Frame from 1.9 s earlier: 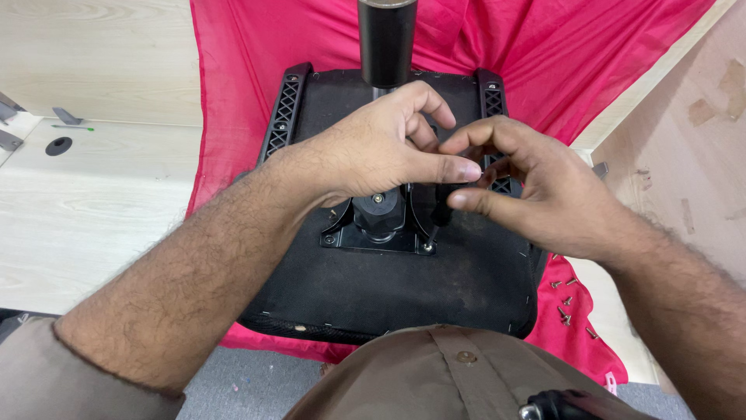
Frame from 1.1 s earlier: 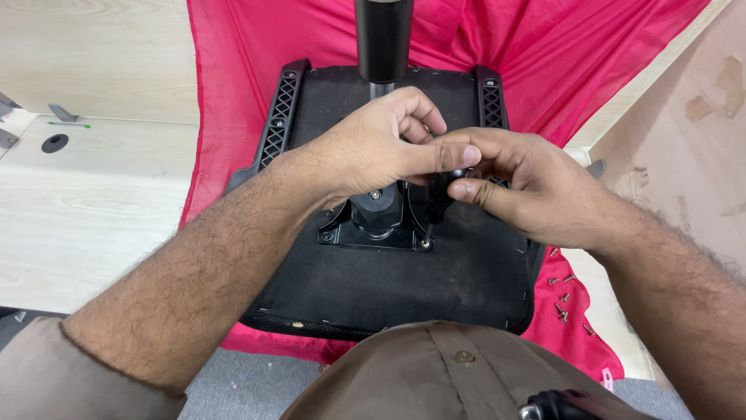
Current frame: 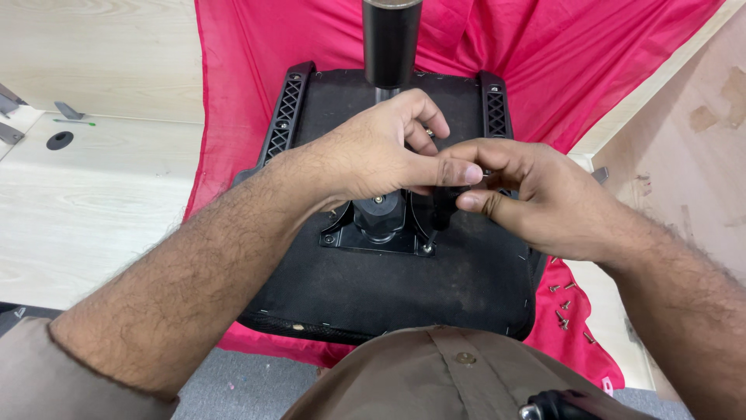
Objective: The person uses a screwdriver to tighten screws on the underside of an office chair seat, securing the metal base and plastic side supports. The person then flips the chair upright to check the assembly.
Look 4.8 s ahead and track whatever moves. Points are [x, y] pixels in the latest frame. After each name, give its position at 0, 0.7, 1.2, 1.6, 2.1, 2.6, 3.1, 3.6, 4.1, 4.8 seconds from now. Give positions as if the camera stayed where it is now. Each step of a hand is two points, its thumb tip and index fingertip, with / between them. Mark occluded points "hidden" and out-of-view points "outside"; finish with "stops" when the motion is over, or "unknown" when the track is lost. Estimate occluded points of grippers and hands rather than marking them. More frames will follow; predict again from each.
left hand: [473, 168]/[441, 132] [472, 164]/[442, 144] [472, 168]/[440, 134] [470, 157]/[435, 137] [471, 160]/[437, 142] [470, 163]/[440, 139] [470, 164]/[443, 146] [473, 161]/[439, 154] [474, 158]/[431, 166] [473, 162]/[431, 138]
right hand: [458, 200]/[438, 171] [463, 194]/[450, 167] [459, 200]/[441, 155] [442, 207]/[447, 162] [445, 202]/[461, 170] [460, 194]/[450, 169] [448, 201]/[437, 167] [428, 207]/[455, 178] [448, 201]/[460, 166] [435, 211]/[452, 174]

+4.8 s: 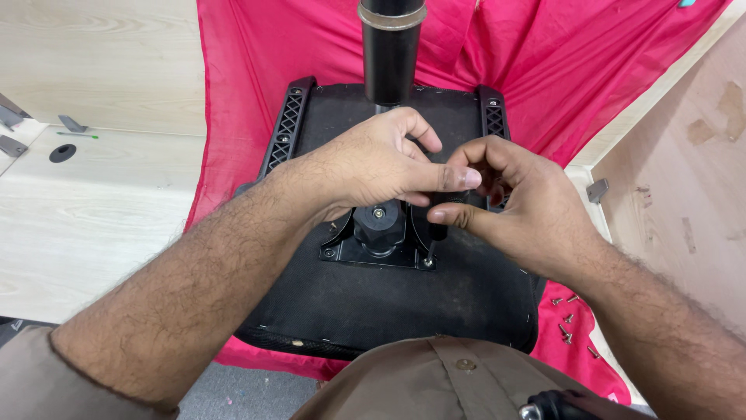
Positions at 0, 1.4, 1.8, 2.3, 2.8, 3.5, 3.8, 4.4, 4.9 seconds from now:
black-handled screwdriver: [439, 222] [443, 216] [441, 214] [442, 210] [282, 137] [315, 250] [321, 245] stops
left hand: [472, 171]/[432, 147] [470, 180]/[442, 164] [461, 180]/[435, 177] [476, 195]/[452, 181] [318, 34]/[314, 70] [340, 263]/[325, 232] [346, 259]/[328, 232] stops
right hand: [436, 219]/[453, 182] [451, 208]/[446, 175] [451, 201]/[431, 163] [471, 209]/[475, 165] [576, 266]/[577, 267] [528, 267]/[529, 255] [528, 267]/[533, 257] [533, 262]/[541, 255] [534, 265]/[544, 260]

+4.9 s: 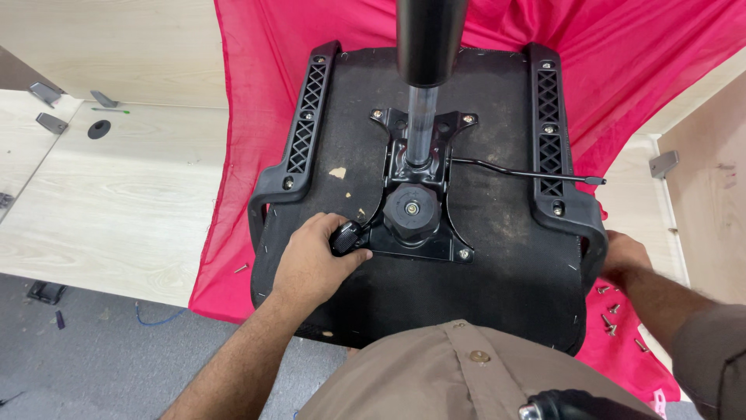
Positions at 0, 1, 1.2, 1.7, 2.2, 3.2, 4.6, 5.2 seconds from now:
black-handled screwdriver: [343, 240] [342, 239] [338, 239] [340, 239] [325, 236] [288, 269] [317, 181] [343, 193]
silver screw: hidden hidden hidden hidden [582, 254] [323, 256] [282, 255] [349, 236]
left hand: [367, 256]/[348, 232] [365, 256]/[348, 236] [358, 259]/[347, 234] [357, 258]/[346, 234] [346, 252]/[337, 237] [326, 253]/[328, 243] [299, 190]/[301, 144] [343, 254]/[346, 228]
right hand: [578, 251]/[590, 245] [582, 259]/[597, 252] [586, 260]/[598, 254] [587, 254]/[595, 253] [606, 255]/[608, 239] [335, 260]/[336, 244] [335, 179]/[335, 132] [368, 178]/[374, 138]

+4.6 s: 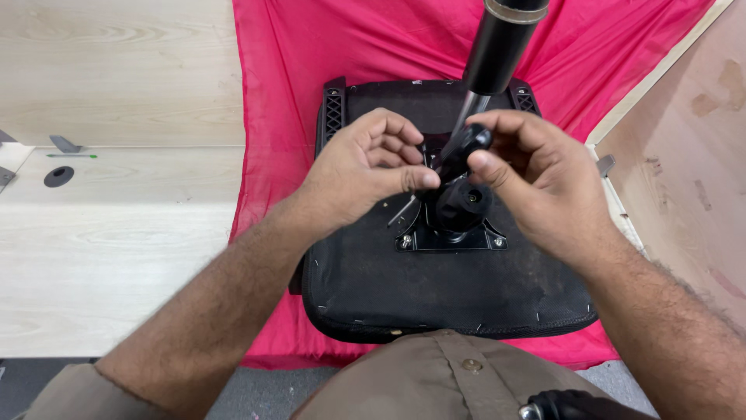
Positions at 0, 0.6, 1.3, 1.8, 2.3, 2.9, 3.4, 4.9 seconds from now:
black-handled screwdriver: [445, 170] [463, 179] [461, 180] [458, 183] [438, 189] [430, 190] [432, 190] [543, 190]
silver screw: [406, 241] [413, 238] [414, 239] [414, 238] [412, 241] [408, 244] [410, 244] [461, 164]
left hand: [430, 179]/[416, 146] [411, 254]/[407, 232] [413, 247]/[409, 241] [413, 247]/[409, 240] [393, 200]/[389, 194] [455, 126]/[438, 137] [447, 129]/[427, 142] [468, 176]/[452, 163]
right hand: [474, 162]/[467, 128] [495, 162]/[489, 133] [490, 166]/[483, 137] [487, 170]/[482, 141] [458, 181]/[462, 147] [440, 179]/[452, 140] [443, 188]/[435, 137] [488, 199]/[489, 181]

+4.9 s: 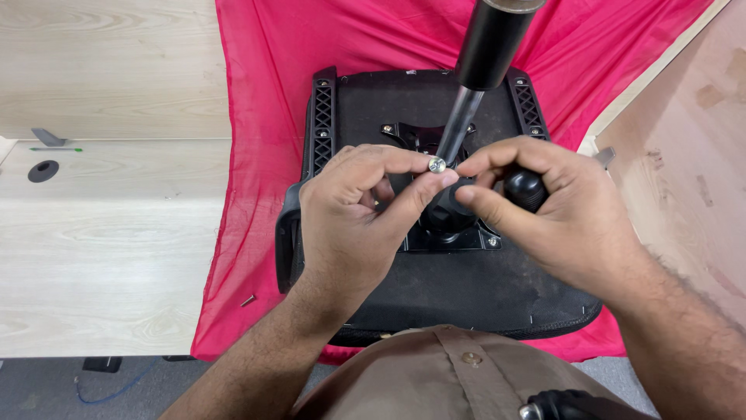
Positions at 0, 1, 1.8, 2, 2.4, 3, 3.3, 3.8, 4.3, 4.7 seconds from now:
black-handled screwdriver: [526, 190] [639, 319] [633, 234] [539, 190] [450, 188] [465, 174] [466, 175] [454, 174] [437, 179] [426, 182]
silver screw: [248, 300] hidden [257, 309] [269, 299] [296, 275] [368, 213] [368, 216] [389, 239] stops
left hand: [446, 177]/[428, 164] [253, 292]/[244, 277] [256, 305]/[243, 295] [246, 309]/[237, 308] [219, 291]/[211, 298] [366, 219]/[362, 208] [365, 225]/[362, 215] [387, 245]/[385, 238] [390, 249]/[388, 244] [389, 250]/[387, 244]
right hand: [469, 200]/[470, 181] [587, 283]/[596, 294] [614, 175]/[611, 161] [549, 160]/[549, 118] [454, 151]/[449, 134] [477, 139]/[474, 116] [479, 141]/[474, 118] [457, 150]/[458, 124] [437, 156]/[442, 128] [420, 168]/[419, 140]

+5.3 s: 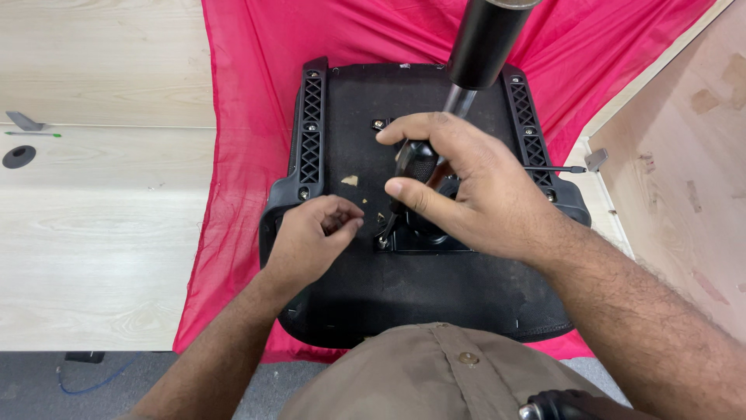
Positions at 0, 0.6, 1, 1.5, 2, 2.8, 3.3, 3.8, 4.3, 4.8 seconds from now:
black-handled screwdriver: [403, 187] [390, 193] [385, 196] [388, 199] [385, 199] [385, 199] [387, 199] [389, 202] stops
silver screw: [384, 241] [373, 251] [374, 254] [375, 254] [376, 256] [375, 257] [375, 259] [377, 258] [374, 261] [371, 263]
left hand: [358, 224]/[358, 215] [410, 127]/[380, 118] [396, 125]/[371, 130] [401, 130]/[375, 136] [403, 135]/[374, 144] [400, 141]/[380, 135] [401, 146]/[379, 120] [406, 145]/[394, 127] [415, 152]/[398, 131] [412, 145]/[396, 141]
right hand: [392, 188]/[388, 137] [351, 199]/[387, 142] [367, 186]/[402, 131] [370, 189]/[397, 139] [382, 194]/[396, 153] [393, 186]/[391, 130] [367, 197]/[395, 139] [375, 192]/[402, 143] [386, 198]/[403, 142] [380, 194]/[400, 141]

